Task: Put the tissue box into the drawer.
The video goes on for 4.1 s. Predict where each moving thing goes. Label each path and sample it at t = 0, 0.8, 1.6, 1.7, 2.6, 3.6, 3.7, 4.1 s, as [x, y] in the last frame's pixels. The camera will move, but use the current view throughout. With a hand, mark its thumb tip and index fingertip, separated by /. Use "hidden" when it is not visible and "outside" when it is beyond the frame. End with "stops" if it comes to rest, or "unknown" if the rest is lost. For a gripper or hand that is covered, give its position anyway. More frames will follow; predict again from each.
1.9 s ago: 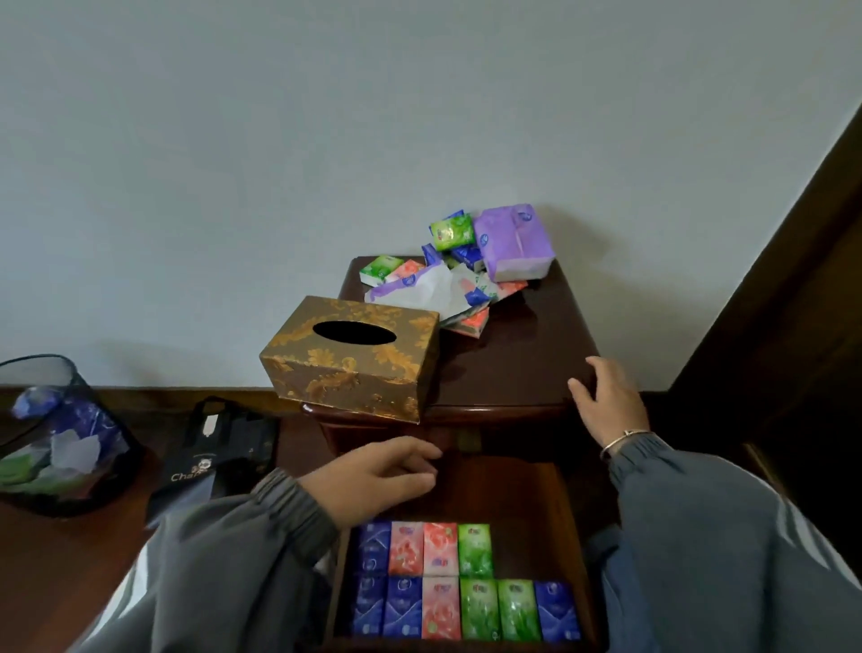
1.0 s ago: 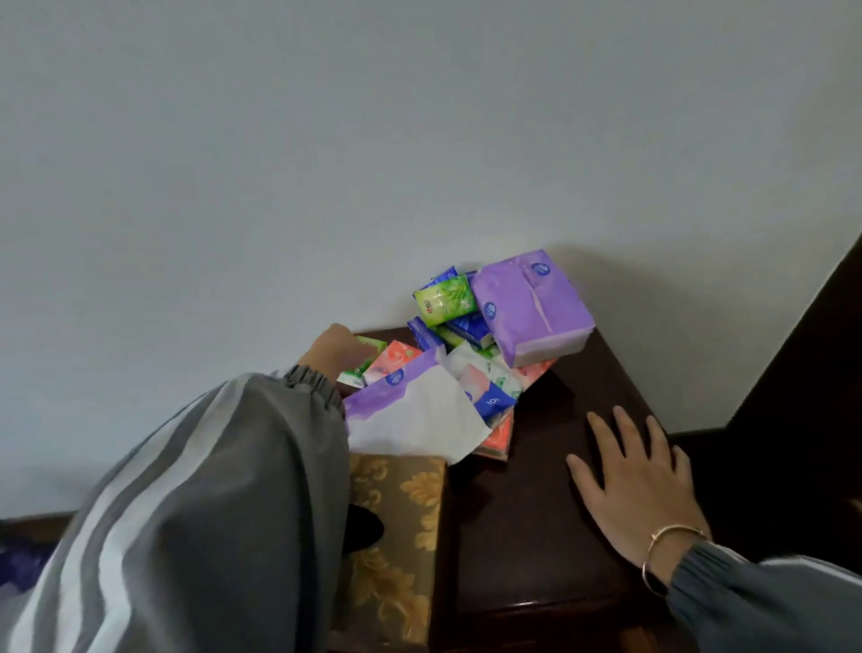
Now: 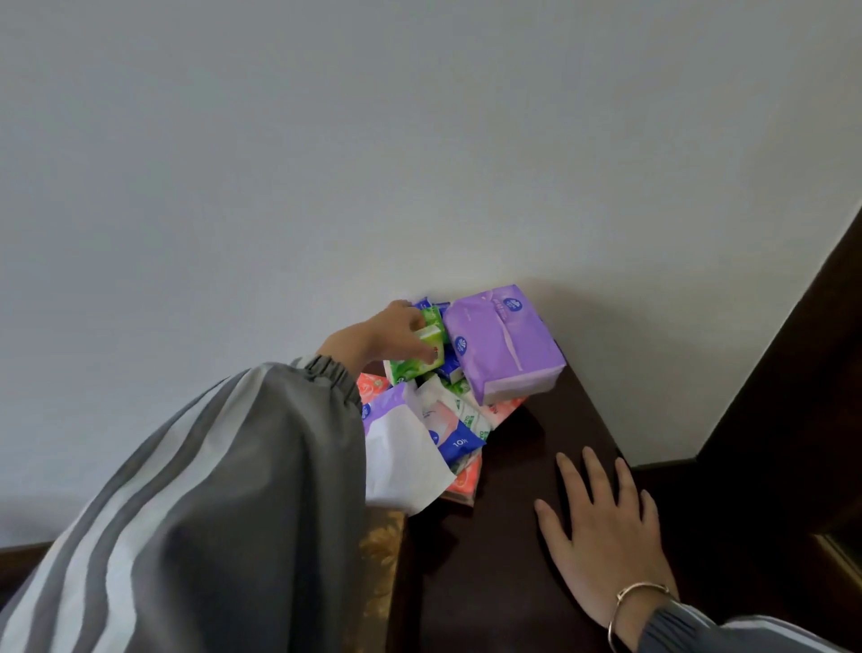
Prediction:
green pocket tissue pack: [408, 364] [355, 271] [174, 409] [168, 409] outside outside outside outside
light green pocket tissue pack: [430, 330] [369, 309] [232, 429] [230, 428] outside outside outside outside
blue pocket tissue pack: [395, 367] [395, 367] [393, 369] [395, 362] [563, 537] outside outside outside
blue pocket tissue pack: hidden hidden [262, 410] [259, 408] [400, 652] outside outside outside
left hand: [433, 358]/[420, 342] [389, 297]/[352, 289] [227, 396]/[247, 398] [224, 397]/[245, 398] outside/[378, 597] outside outside outside
right hand: [537, 500]/[561, 448] [541, 499]/[563, 449] [375, 356]/[390, 348] [382, 363]/[397, 354] [582, 556]/[577, 532] outside outside outside

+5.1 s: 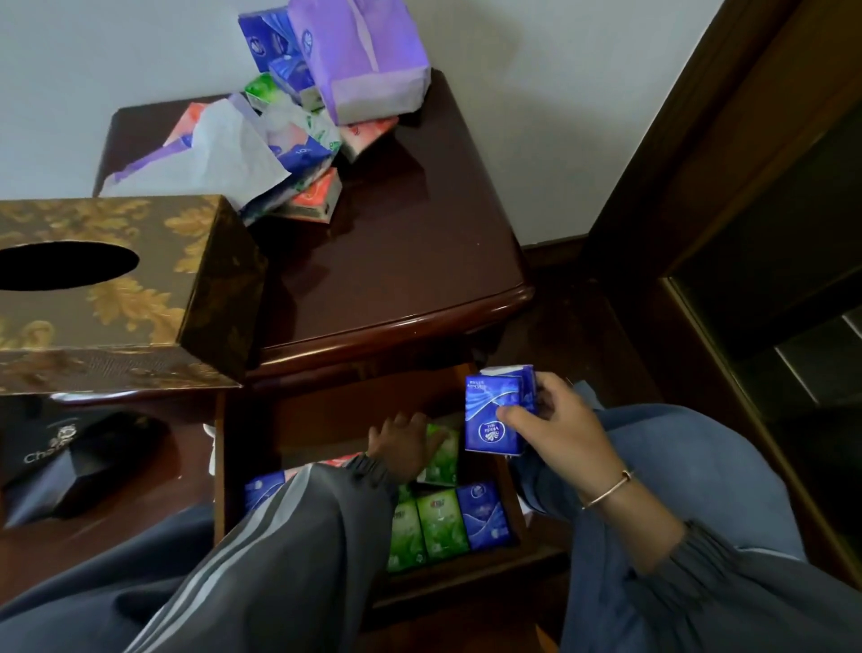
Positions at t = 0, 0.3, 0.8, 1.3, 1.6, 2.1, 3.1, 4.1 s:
blue pocket tissue pack: [494, 412] [491, 417] [490, 421] [472, 431] [433, 426] [451, 404] [468, 456] [460, 470]
blue pocket tissue pack: [524, 385] [521, 391] [519, 395] [496, 402] hidden hidden hidden hidden
left hand: [443, 433]/[425, 421] [436, 443]/[447, 414] [459, 467]/[445, 429] [449, 402]/[446, 384] [438, 418]/[422, 399] [456, 392]/[431, 388] [467, 451]/[468, 416] outside
right hand: [498, 405]/[511, 382] [493, 408]/[507, 387] [492, 414]/[506, 391] [473, 426]/[480, 400] [495, 420]/[506, 409] [506, 483]/[497, 482] [495, 464]/[493, 465] [338, 320]/[328, 272]

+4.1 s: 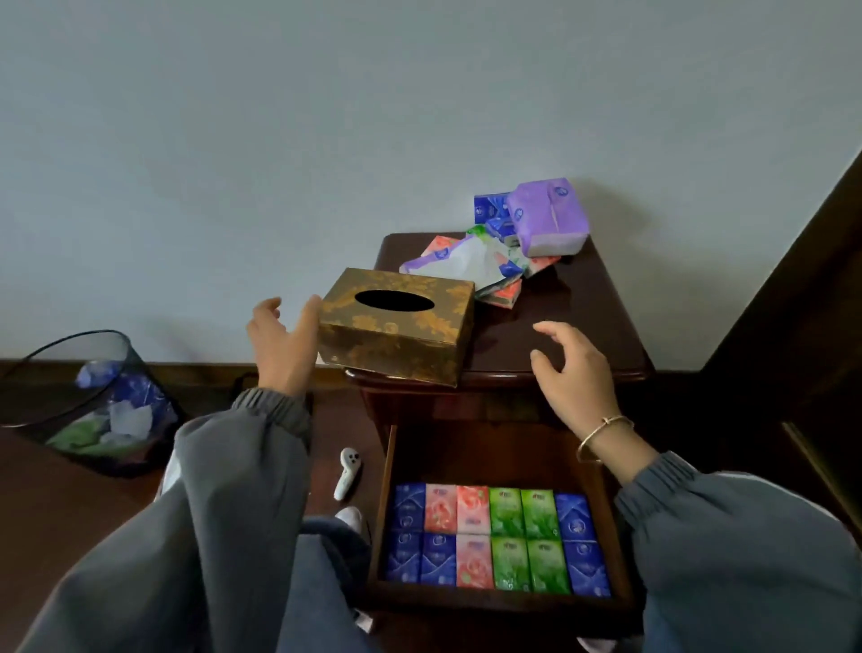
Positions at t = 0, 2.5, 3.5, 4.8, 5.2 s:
brown and gold tissue box: [396, 323] [349, 479] [467, 500] [455, 452] [458, 444]
opened purple soft tissue pack: [451, 263] [546, 296] [645, 367] [633, 374] [630, 376]
left hand: [315, 295]/[283, 299] [273, 477]/[290, 500] [430, 499]/[411, 505] [442, 460]/[463, 425] [438, 457]/[459, 419]
right hand: [535, 352]/[533, 327] [591, 320]/[589, 311] [679, 409]/[680, 397] [663, 413]/[663, 401] [653, 414]/[655, 404]

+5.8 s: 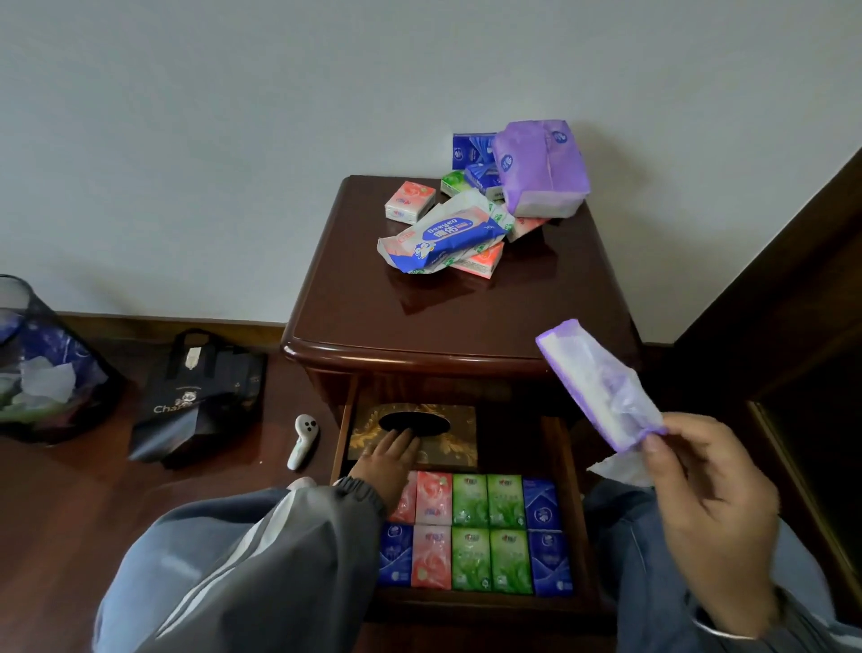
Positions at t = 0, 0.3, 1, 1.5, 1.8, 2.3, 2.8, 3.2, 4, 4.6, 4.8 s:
opened purple soft tissue pack: [599, 386] [505, 535] [521, 465] [525, 452] [519, 448] [520, 450] [514, 441] [517, 439] [510, 440] [505, 440] [508, 459]
left hand: [398, 469]/[417, 426] [366, 480]/[372, 442] [345, 513]/[340, 466] [348, 517]/[340, 461] [352, 518]/[338, 458] [352, 518]/[339, 458] [351, 519]/[338, 460] [355, 517]/[337, 458] stops
right hand: [655, 437]/[648, 417] [553, 505]/[551, 507] [539, 494]/[546, 489] [551, 467]/[553, 476] [538, 483]/[531, 461] [532, 482]/[521, 455] [537, 461]/[534, 455] [527, 481]/[514, 473] [541, 457]/[541, 465] [512, 483]/[498, 463] [507, 485]/[496, 463]

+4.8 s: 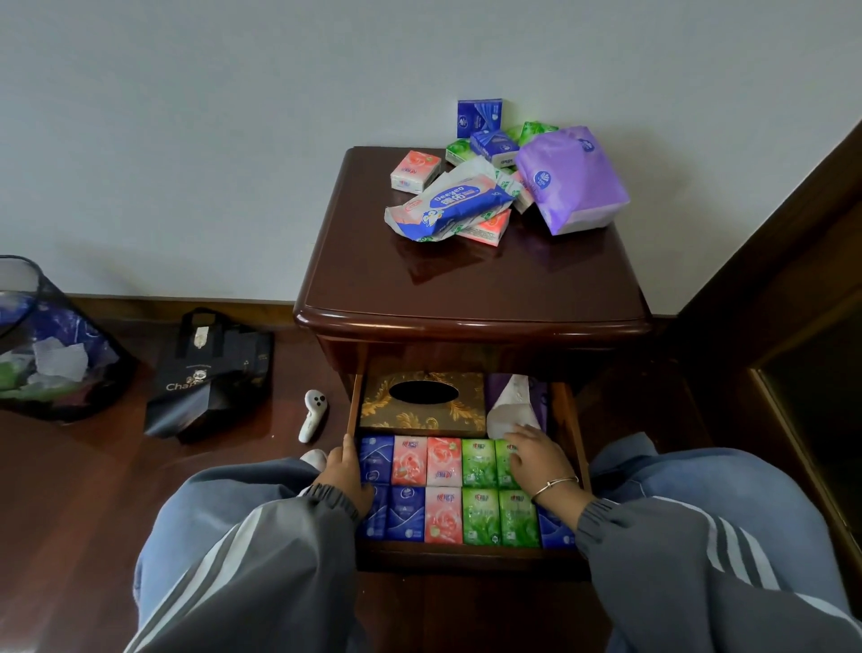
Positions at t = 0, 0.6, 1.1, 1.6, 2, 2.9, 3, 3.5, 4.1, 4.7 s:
upper wooden drawer: [467, 355] [474, 355] [471, 380] [471, 426] [465, 439] [468, 419] stops
blue and white wet wipes pack: [451, 201] [451, 201] [451, 201] [451, 201] [451, 201] [457, 198] [456, 198] [386, 224] [391, 251] [391, 251]
pink pocket tissue pack: [416, 171] [416, 171] [416, 171] [416, 171] [416, 171] [416, 171] [416, 171] [416, 171] [424, 167] [399, 163]
left hand: [373, 481]/[346, 426] [347, 375]/[327, 322] [272, 425]/[301, 393] [444, 495]/[439, 493] [426, 515]/[435, 501] [432, 245]/[440, 196] [420, 234]/[433, 200] [326, 276]/[341, 242] [431, 155]/[399, 142] [423, 165]/[411, 162]
right hand: [515, 449]/[503, 429] [598, 359]/[635, 332] [652, 430]/[634, 408] [532, 501]/[521, 478] [544, 532]/[535, 528] [505, 244]/[526, 197] [503, 250]/[522, 208] [507, 242]/[512, 201] [485, 252]/[486, 232] [481, 248]/[498, 218]

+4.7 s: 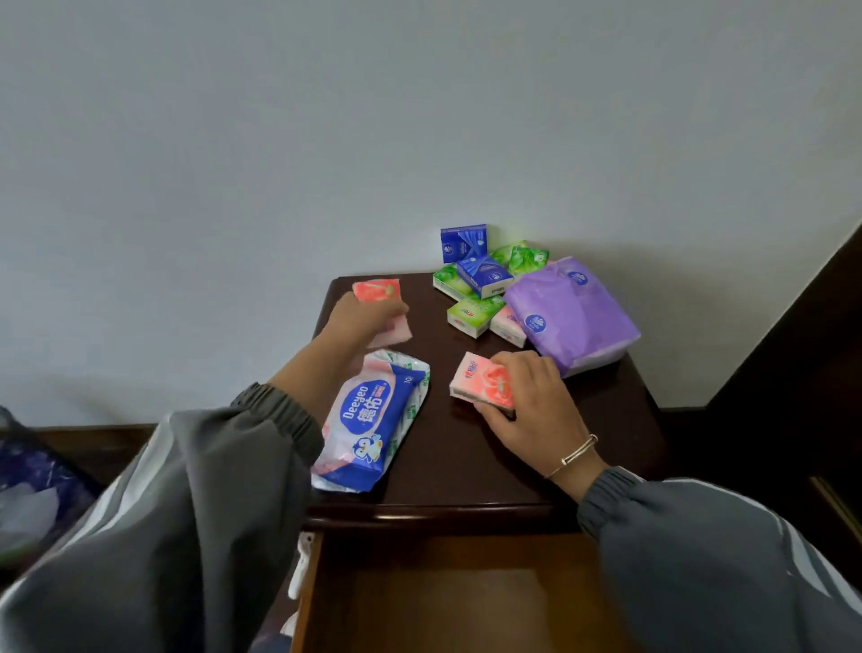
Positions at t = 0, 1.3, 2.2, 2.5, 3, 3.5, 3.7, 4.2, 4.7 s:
pink pocket tissue pack: [381, 307] [337, 321] [333, 323] [334, 323] [333, 326] [331, 341] [277, 517] outside outside
pink pocket tissue pack: [483, 381] [379, 341] [377, 338] [380, 340] [376, 340] [388, 387] [324, 573] outside outside
blue pocket tissue pack: [463, 242] [453, 249] [465, 268] [464, 273] [452, 266] [584, 346] [578, 605] outside outside
blue pocket tissue pack: [485, 275] [485, 275] [476, 287] [473, 297] [457, 289] [541, 372] [533, 645] outside outside
left hand: [407, 309]/[395, 303] [364, 321]/[370, 320] [359, 321]/[366, 319] [362, 322]/[367, 321] [360, 323]/[364, 325] [373, 362]/[359, 339] [323, 558]/[328, 497] outside outside
right hand: [478, 402]/[495, 364] [455, 251]/[456, 225] [487, 260]/[479, 246] [454, 274]/[473, 257] [435, 285]/[478, 249] [553, 320]/[538, 315] [558, 603]/[516, 570] outside outside

